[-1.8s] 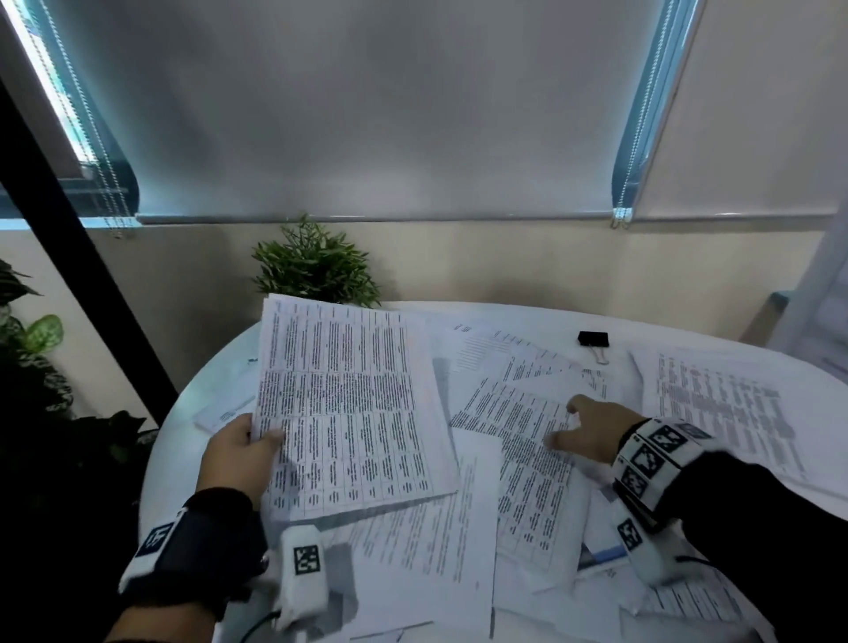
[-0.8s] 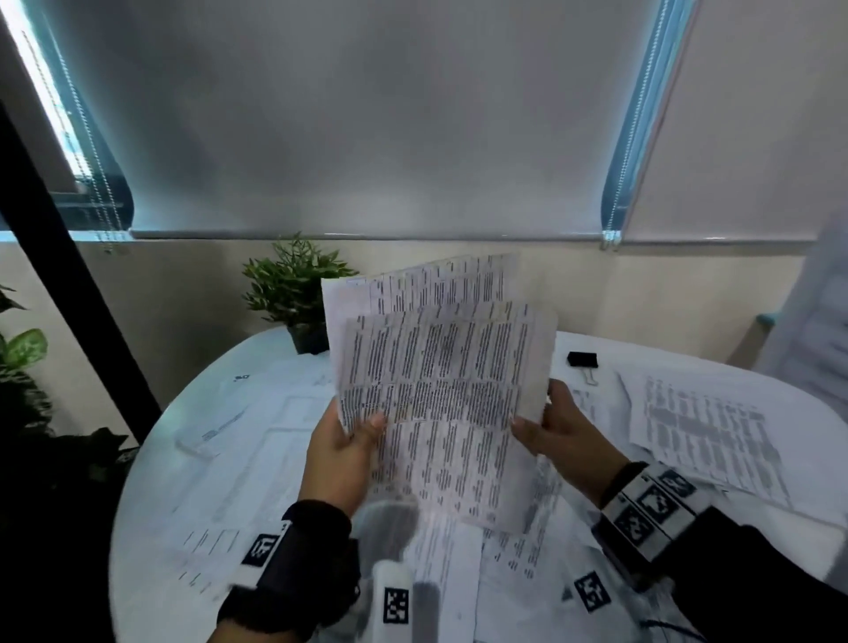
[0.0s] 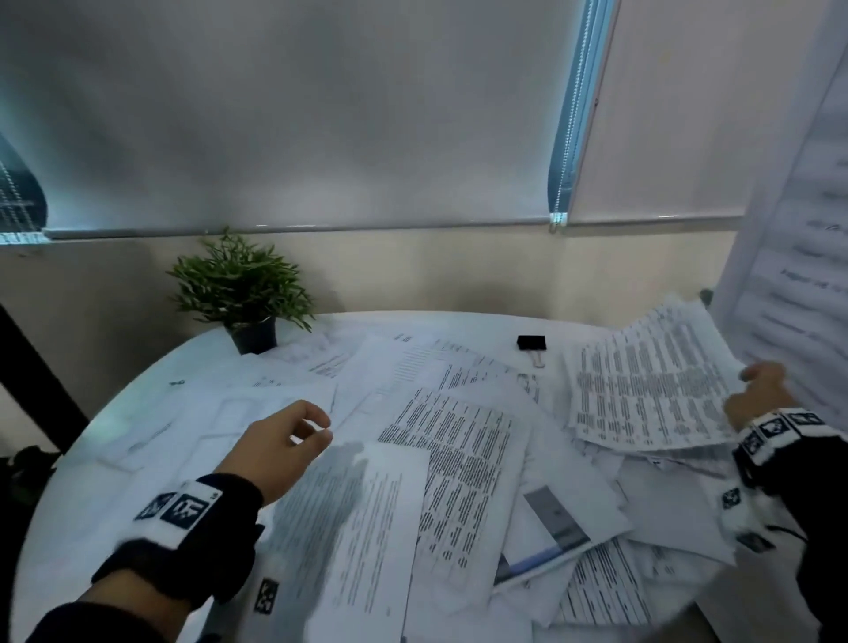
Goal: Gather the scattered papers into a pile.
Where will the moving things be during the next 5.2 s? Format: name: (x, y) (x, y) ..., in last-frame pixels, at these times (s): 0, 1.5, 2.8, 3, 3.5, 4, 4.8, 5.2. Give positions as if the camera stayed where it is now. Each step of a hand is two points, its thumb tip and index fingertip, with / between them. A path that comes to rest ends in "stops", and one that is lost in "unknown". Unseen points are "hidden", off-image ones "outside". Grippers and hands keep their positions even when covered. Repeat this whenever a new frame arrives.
bunch of sheets printed with tables: (649, 382) (614, 420) stops
sheet with lines of text: (351, 544) (408, 563) (288, 478) hidden hidden hidden hidden hidden
sheet with a dense table: (450, 477) hidden (416, 379) (335, 455) (317, 503) (310, 494) hidden hidden
sheet with text and a gray-blue screenshot: (550, 491) (550, 491) (550, 491) (550, 491) (550, 491) (488, 355) (367, 456) (366, 456)
left hand: (330, 429)/(328, 429) (353, 477)/(343, 455) (228, 476)/(266, 453) (262, 421)/(286, 439) (273, 510)/(270, 445) (262, 507)/(278, 480) (303, 445)/(289, 426) (297, 428)/(251, 373)
right hand: (737, 402)/(746, 380) (422, 431)/(406, 396) (499, 321)/(511, 295) (433, 384)/(440, 360) (505, 475)/(536, 411) (579, 334)/(579, 320) (454, 417)/(458, 373) (436, 422)/(444, 381)

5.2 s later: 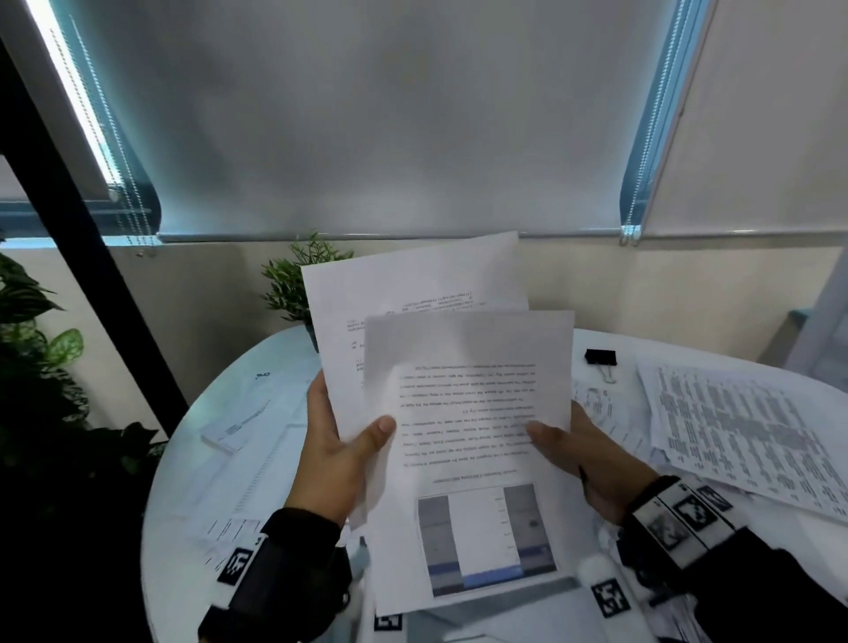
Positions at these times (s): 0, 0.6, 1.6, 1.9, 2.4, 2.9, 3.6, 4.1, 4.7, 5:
sheet with text and a gray-blue screenshot: (474, 451) (710, 366) (753, 433) stops
sheet with short text paragraphs: hidden (544, 502) (514, 447) (416, 418) (401, 457) (393, 450) hidden hidden hidden hidden
sheet with a dense table: (666, 517) (666, 517) (666, 517) (591, 479) (568, 486) (533, 378) (325, 491) (326, 519) (296, 478) hidden
sheet with a dense table and blank back: hidden (529, 589) (529, 589) (529, 589) (529, 589) (529, 589) (529, 589) (509, 473) (400, 531) (399, 546)
left hand: (393, 422)/(353, 368) (408, 418)/(414, 390) (439, 442)/(433, 442) (356, 455)/(357, 433) (344, 503)/(348, 477) (365, 493)/(368, 463) (290, 537)/(280, 525) (274, 570)/(277, 527) (310, 517)/(310, 502) (293, 558)/(312, 518)
right hand: (526, 426)/(523, 388) (785, 397)/(804, 384) (655, 457)/(666, 462) (597, 502)/(649, 447) (627, 515)/(650, 442) (599, 375)/(613, 350) (524, 494)/(540, 420) (577, 391)/(584, 398) (309, 564)/(298, 529) (541, 432)/(581, 412)

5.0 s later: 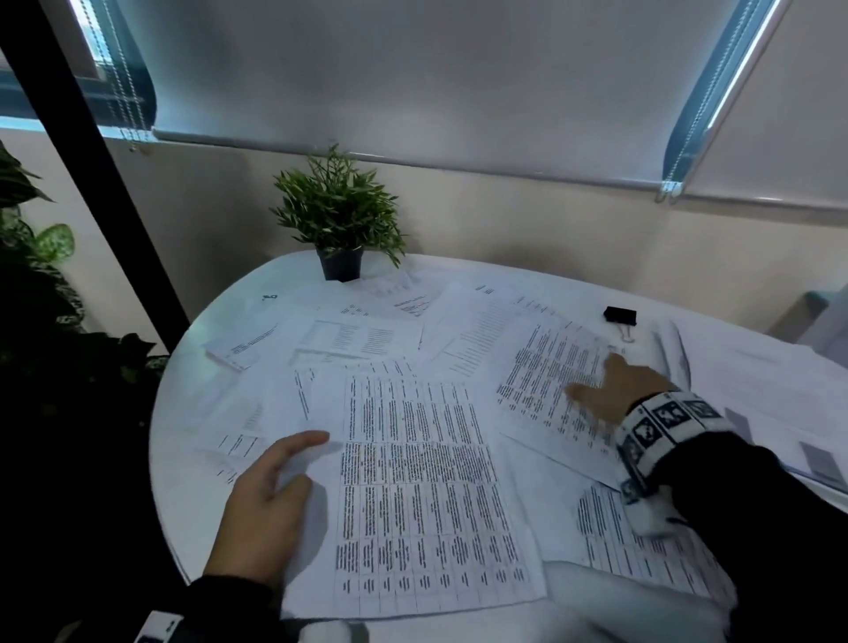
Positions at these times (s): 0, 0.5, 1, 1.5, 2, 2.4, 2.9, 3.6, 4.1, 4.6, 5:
sheet with a dense table and blank back: (417, 477) (372, 439) (336, 448) (284, 569) hidden hidden hidden hidden hidden hidden hidden
sheet with a dense table: (556, 378) (556, 385) (554, 342) (337, 428) (249, 451) (214, 466) (318, 422) hidden hidden hidden hidden
sheet with columned lists: (351, 342) (351, 342) (351, 342) (351, 342) (351, 342) (342, 375) (440, 230) (397, 435) (356, 435) (359, 439) hidden
mostly blank sheet with a few short lines: hidden hidden hidden (550, 372) (550, 372) (550, 372) (550, 372) (550, 372) (550, 372) (520, 330) (363, 431)
left hand: (308, 478)/(330, 442) (296, 472)/(324, 440) (258, 489)/(284, 441) (243, 426)/(278, 432) (163, 500)/(147, 446) (122, 522)/(152, 458) (231, 473)/(261, 438) (339, 412)/(340, 410) (279, 449)/(311, 398) (289, 458)/(315, 423) (330, 425)/(337, 403)
right hand: (563, 382)/(603, 368) (581, 422)/(614, 387) (616, 313)/(610, 278) (395, 413)/(380, 388) (355, 369)/(374, 340) (380, 396)/(391, 339) (528, 269)/(522, 242) (454, 417)/(446, 371) (506, 475)/(496, 389) (558, 351)/(513, 328) (387, 490)/(371, 449)

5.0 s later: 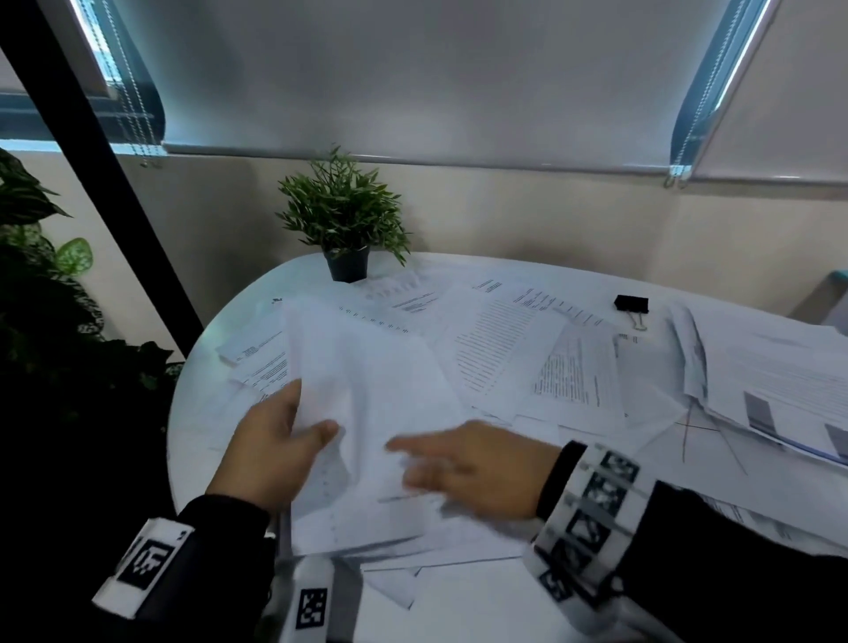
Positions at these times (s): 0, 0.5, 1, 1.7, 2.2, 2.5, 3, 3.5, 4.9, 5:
mostly blank sheet with a few short lines: (371, 424) (532, 297) (625, 292) outside stops
sheet with a contents list: (490, 345) (490, 345) (490, 345) (490, 345) (490, 345) (529, 343) (596, 387) (574, 418) (497, 403) hidden
sheet with a dense table: (272, 371) (272, 371) (272, 371) (272, 371) (272, 371) (272, 371) (272, 371) (332, 353) (615, 415) (610, 408)
left hand: (338, 420)/(344, 397) (445, 311)/(436, 279) (497, 309)/(496, 307) (448, 327)/(447, 321) (527, 417)/(496, 365) (524, 360)/(526, 356) (608, 358)/(602, 379) (412, 370)/(410, 361) (483, 333)/(472, 334) (530, 315)/(516, 319)
right hand: (395, 480)/(379, 442) (610, 322)/(616, 279) (695, 341)/(695, 325) outside (622, 346)/(594, 339) (570, 356)/(577, 334) (628, 411)/(675, 341) (629, 454)/(622, 428) (649, 438)/(650, 420) (647, 432)/(642, 428)

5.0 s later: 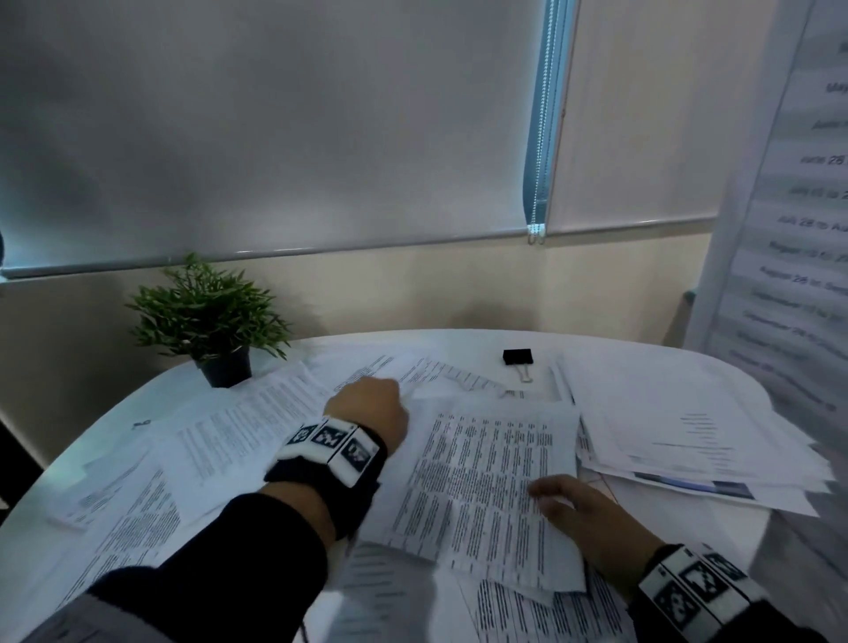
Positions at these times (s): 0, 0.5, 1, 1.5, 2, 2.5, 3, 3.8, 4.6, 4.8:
sheet with a dense table: (477, 488) (458, 525) (439, 560) hidden hidden hidden hidden hidden hidden hidden
sheet with a dense table: hidden (543, 470) (507, 487) (524, 502) hidden hidden hidden hidden hidden hidden
sheet with text paragraphs: (238, 431) (238, 431) (260, 413) (407, 446) (530, 443) (547, 389) (565, 399) (644, 410) (637, 417) (637, 417)
sheet with a checklist grid: (372, 438) (372, 438) (372, 438) (372, 438) (372, 438) (372, 438) (372, 438) (372, 438) (432, 512) (439, 523)
left hand: (395, 398)/(387, 403) (536, 424)/(531, 454) (310, 455)/(295, 436) (461, 424)/(465, 410) (539, 421)/(508, 391) (507, 393)/(476, 358) (496, 404)/(474, 370) (386, 506)/(366, 455) (357, 532)/(385, 520) (347, 523)/(378, 507)
right hand: (528, 499)/(523, 496) (557, 501)/(549, 479) (544, 519)/(584, 446) (543, 503)/(532, 492) (575, 485)/(558, 442) (610, 428)/(613, 376) (623, 419)/(626, 374) (739, 421)/(743, 384) (459, 458)/(474, 403) (471, 482)/(485, 418)

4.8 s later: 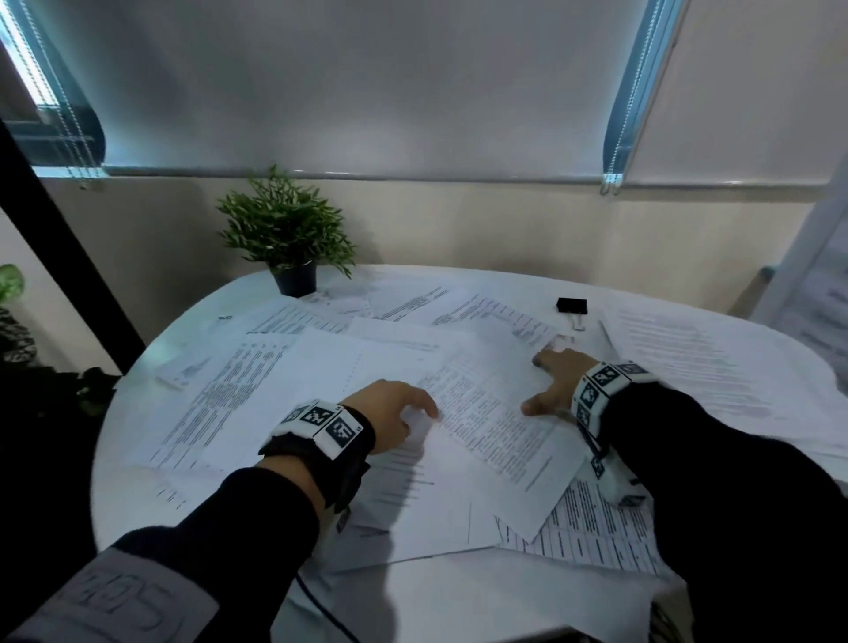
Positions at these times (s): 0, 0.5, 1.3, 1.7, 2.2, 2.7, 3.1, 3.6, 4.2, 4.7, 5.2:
sheet with a checklist grid: (497, 424) (529, 404) (280, 352) (171, 464) (152, 461) (127, 472) hidden hidden hidden hidden hidden
sheet with a contents list: (391, 477) (391, 477) (391, 477) (391, 477) (371, 295) (290, 269) (214, 485) (203, 478) (200, 480) (215, 480) hidden
sheet with gray and blue bar figures: hidden hidden hidden hidden (367, 432) (367, 432) (367, 432) (367, 432) (372, 419) (300, 306) (186, 436)
left hand: (405, 421)/(431, 413) (307, 419)/(283, 393) (239, 392)/(250, 374) (135, 523)/(116, 446) (142, 534)/(142, 488) (143, 528)/(150, 501) (68, 497)/(147, 486) (139, 525)/(132, 487) (144, 527)/(138, 494) (147, 537)/(152, 501) (33, 528)/(131, 495)
right hand: (517, 407)/(535, 355) (592, 363)/(597, 355) (386, 357)/(393, 349) (411, 427)/(449, 369) (480, 253)/(453, 234) (388, 266)/(452, 204) (287, 434)/(289, 355) (396, 412)/(450, 351) (459, 391)/(469, 357) (403, 216)/(406, 221) (278, 339)/(292, 314)

